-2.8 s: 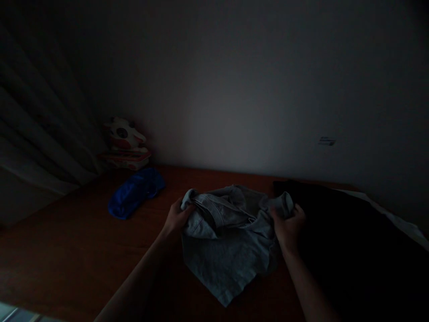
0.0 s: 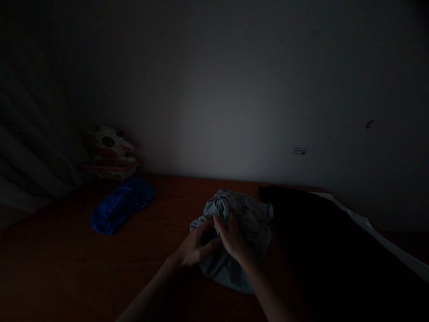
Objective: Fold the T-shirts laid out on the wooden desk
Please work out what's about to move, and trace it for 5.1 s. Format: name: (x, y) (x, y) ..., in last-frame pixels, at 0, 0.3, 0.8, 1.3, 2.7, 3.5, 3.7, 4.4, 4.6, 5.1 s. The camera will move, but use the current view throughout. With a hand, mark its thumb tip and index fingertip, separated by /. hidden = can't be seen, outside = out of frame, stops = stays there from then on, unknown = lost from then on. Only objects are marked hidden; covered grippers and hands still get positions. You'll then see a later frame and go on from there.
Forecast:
grey T-shirt: (240, 234) (222, 232) (227, 242) (231, 242) (224, 228) (219, 217) (216, 219) (220, 224) (227, 222) (218, 216)
left hand: (220, 241)/(222, 228) (196, 214)/(202, 222) (207, 237)/(209, 220) (195, 221)/(193, 223) unknown
right hand: (214, 215)/(224, 209) (228, 231)/(222, 219) (246, 229)/(245, 224) (252, 227)/(253, 232) (269, 200)/(274, 197) (260, 224)/(261, 222) (235, 253)/(242, 230) (252, 217)/(257, 228) (257, 221)/(263, 217) (273, 231)/(266, 220)

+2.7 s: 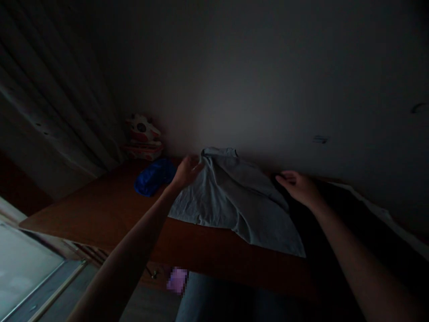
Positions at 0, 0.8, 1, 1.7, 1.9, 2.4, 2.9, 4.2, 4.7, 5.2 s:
grey T-shirt: (235, 199) (230, 191) (228, 192) (231, 194) (237, 193) (230, 189) (228, 210) (212, 219) (216, 216) (224, 209)
right hand: (276, 177)/(281, 176) (266, 198)/(268, 198) (243, 218)/(250, 203) (258, 187)/(262, 198) (263, 192)/(269, 192) (278, 205)/(273, 197) (307, 224)/(299, 222) (221, 221)/(217, 213) (240, 204)/(244, 203) (256, 192)/(257, 187)

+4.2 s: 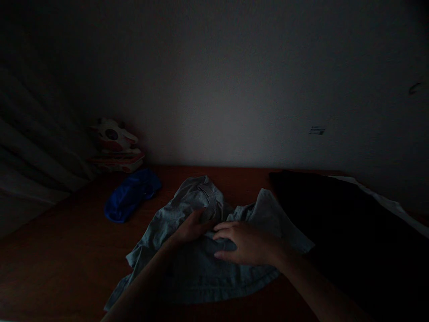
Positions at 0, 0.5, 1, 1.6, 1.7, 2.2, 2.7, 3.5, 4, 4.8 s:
grey T-shirt: (204, 250) (211, 241) (219, 230) (218, 232) (218, 232) (216, 229) (201, 235) (212, 225) (210, 207) (210, 211)
left hand: (214, 223)/(215, 216) (205, 202)/(202, 198) (211, 192)/(213, 192) (209, 194)/(213, 194) (206, 195)/(207, 193) (195, 188)/(202, 185) (222, 210)/(216, 200) (219, 249)/(234, 251) (194, 197)/(194, 189) (190, 189)/(186, 190)
right hand: (216, 256)/(211, 242) (239, 221)/(244, 217) (257, 203)/(258, 197) (251, 203)/(249, 195) (263, 194)/(255, 193) (255, 202)/(254, 200) (220, 249)/(215, 234) (250, 226)/(237, 215) (259, 201)/(260, 192) (249, 219)/(250, 212)

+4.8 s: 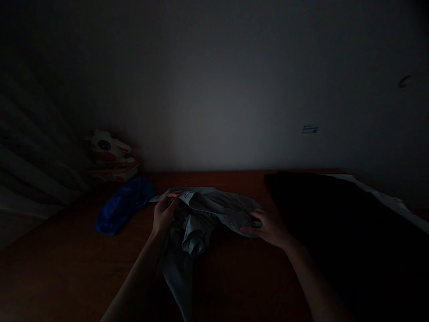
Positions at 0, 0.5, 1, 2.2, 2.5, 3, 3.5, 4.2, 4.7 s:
grey T-shirt: (201, 219) (202, 217) (204, 217) (209, 213) (212, 212) (217, 224) (208, 211) (212, 215) (208, 220)
left hand: (180, 197)/(177, 198) (182, 197)/(177, 198) (201, 218)/(192, 201) unknown
right hand: (242, 226)/(244, 217) (265, 206)/(265, 202) (242, 225)/(241, 212) (247, 216)/(253, 199) (253, 214)/(256, 209) (283, 218)/(280, 202) unknown

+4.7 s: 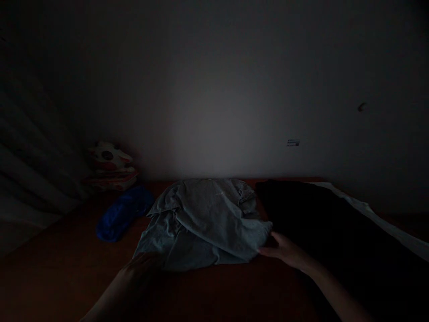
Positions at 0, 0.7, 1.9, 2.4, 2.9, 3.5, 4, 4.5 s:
grey T-shirt: (204, 224) (203, 206) (205, 207) (212, 235) (207, 229) (210, 252) (212, 254) (214, 253)
left hand: (154, 269)/(164, 259) (174, 213)/(171, 209) (162, 226)/(164, 219) (127, 264)/(127, 265) (135, 229)/(139, 224) (141, 282)/(147, 266) (194, 222)/(193, 216) (194, 223)/(194, 217)
right hand: (259, 243)/(256, 234) (242, 220)/(246, 207) (271, 205)/(270, 210) (326, 245)/(330, 251) (288, 224)/(281, 227) (291, 288)/(287, 279) (261, 217)/(269, 220) (281, 199)/(296, 196)

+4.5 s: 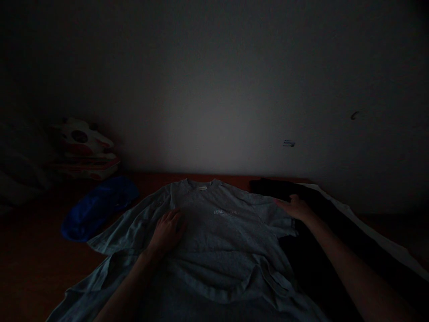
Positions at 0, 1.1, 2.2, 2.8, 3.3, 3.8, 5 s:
grey T-shirt: (204, 254) (197, 251) (194, 250) (195, 249) (198, 248) (199, 248) (214, 246)
left hand: (184, 222)/(184, 215) (186, 226)/(177, 212) (109, 204)/(98, 206) (140, 188)/(135, 185) (163, 219)/(164, 219) (164, 221)/(167, 220) (177, 179)/(175, 179)
right hand: (275, 198)/(289, 196) (215, 218)/(215, 210) (221, 216)/(219, 214) (221, 215)/(218, 214) (213, 222)/(211, 220) (192, 224)/(198, 229) (193, 222)/(197, 204)

